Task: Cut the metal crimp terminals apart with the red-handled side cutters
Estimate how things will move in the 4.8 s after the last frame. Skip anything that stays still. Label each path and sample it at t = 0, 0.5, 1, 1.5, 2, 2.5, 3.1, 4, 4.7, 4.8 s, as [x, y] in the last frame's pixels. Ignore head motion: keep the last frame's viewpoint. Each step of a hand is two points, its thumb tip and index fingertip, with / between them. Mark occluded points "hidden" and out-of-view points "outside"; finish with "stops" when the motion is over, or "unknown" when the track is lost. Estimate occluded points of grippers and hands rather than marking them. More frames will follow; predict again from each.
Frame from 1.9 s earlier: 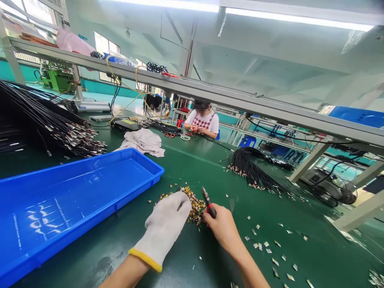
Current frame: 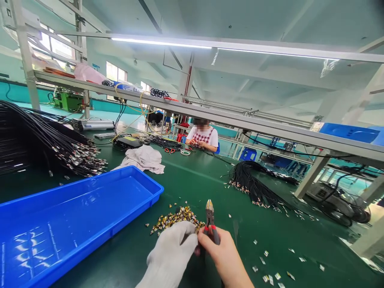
red-handled side cutters: [210, 225] [207, 235] [206, 233] [208, 233] [216, 224] [214, 227] [214, 221] [206, 233] stops
short strip of crimp terminals: hidden hidden hidden hidden [199, 237] [202, 239] [195, 207] [195, 216] stops
left hand: [191, 236]/[194, 249] [192, 242]/[191, 254] [192, 239]/[195, 249] [193, 236]/[198, 248] [193, 231]/[197, 244] [196, 235]/[198, 253] [191, 205]/[193, 222] [189, 216]/[194, 229] [190, 218]/[191, 233] [190, 217]/[191, 233]
right hand: [197, 230]/[197, 243] [205, 239]/[197, 241] [204, 244]/[206, 254] [203, 243]/[204, 252] [205, 228]/[205, 237] [206, 235]/[206, 244] [207, 223]/[210, 237] [199, 233]/[200, 247] stops

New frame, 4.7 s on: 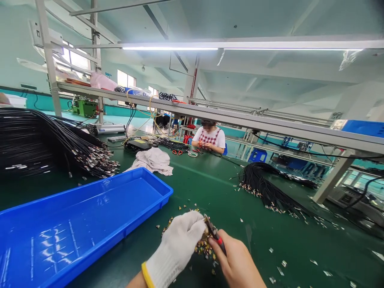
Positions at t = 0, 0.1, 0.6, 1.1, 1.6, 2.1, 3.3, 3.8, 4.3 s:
red-handled side cutters: [216, 236] [216, 236] [216, 237] [216, 238] [216, 237] [212, 237] [223, 228] [228, 211] [313, 201]
left hand: [202, 220]/[203, 236] [201, 220]/[203, 236] [203, 223]/[208, 234] [202, 222]/[205, 237] [202, 222]/[205, 236] [199, 223]/[205, 233] [208, 223]/[207, 228] unknown
right hand: [211, 237]/[214, 251] [211, 237]/[214, 251] [210, 238]/[212, 254] [210, 238]/[217, 255] [211, 239]/[215, 254] [209, 239]/[210, 250] [215, 231]/[215, 244] [234, 222]/[235, 221] [308, 206]/[305, 218]

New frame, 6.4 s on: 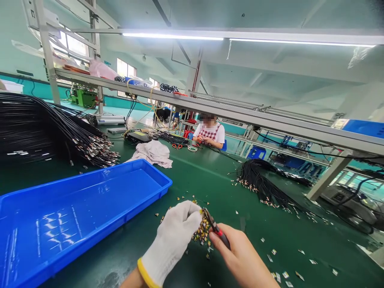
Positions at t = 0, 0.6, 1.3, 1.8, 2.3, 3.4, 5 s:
red-handled side cutters: [217, 230] [217, 233] [217, 234] [218, 233] [218, 233] [210, 229] [253, 211]
short strip of crimp terminals: [202, 211] [204, 215] [206, 218] [206, 217] [207, 218] [200, 215] hidden
left hand: [198, 213]/[201, 220] [199, 218]/[203, 229] [199, 222]/[205, 230] [198, 222]/[206, 229] [198, 221]/[204, 229] [198, 217]/[201, 222] unknown
right hand: [210, 232]/[216, 247] [209, 234]/[215, 249] [209, 234]/[217, 249] [210, 234]/[214, 249] [209, 234]/[215, 249] [204, 231]/[209, 244] [245, 210]/[249, 227]

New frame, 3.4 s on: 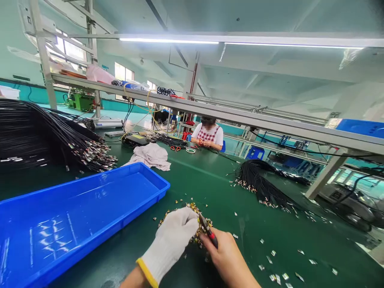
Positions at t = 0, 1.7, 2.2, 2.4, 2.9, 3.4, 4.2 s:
red-handled side cutters: [209, 232] [251, 213] [245, 215] [246, 217] [241, 221] [234, 222] [230, 223]
short strip of crimp terminals: hidden hidden hidden hidden [219, 240] [219, 234] [210, 223]
right hand: [202, 234]/[208, 247] [242, 212]/[246, 229] [236, 217]/[238, 229] [236, 217]/[238, 230] [233, 225]/[232, 232] [221, 224]/[221, 229] [218, 224]/[216, 229]

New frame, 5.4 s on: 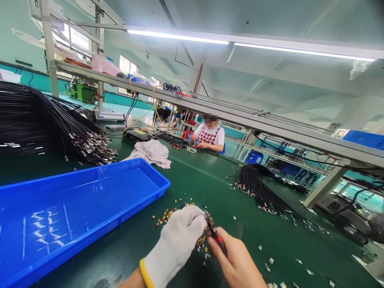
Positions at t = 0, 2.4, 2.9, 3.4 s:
red-handled side cutters: [215, 235] [225, 212] [261, 237] [279, 259]
right hand: [208, 236]/[211, 251] [221, 221]/[221, 234] [248, 243]/[252, 251] [274, 244]/[257, 247]

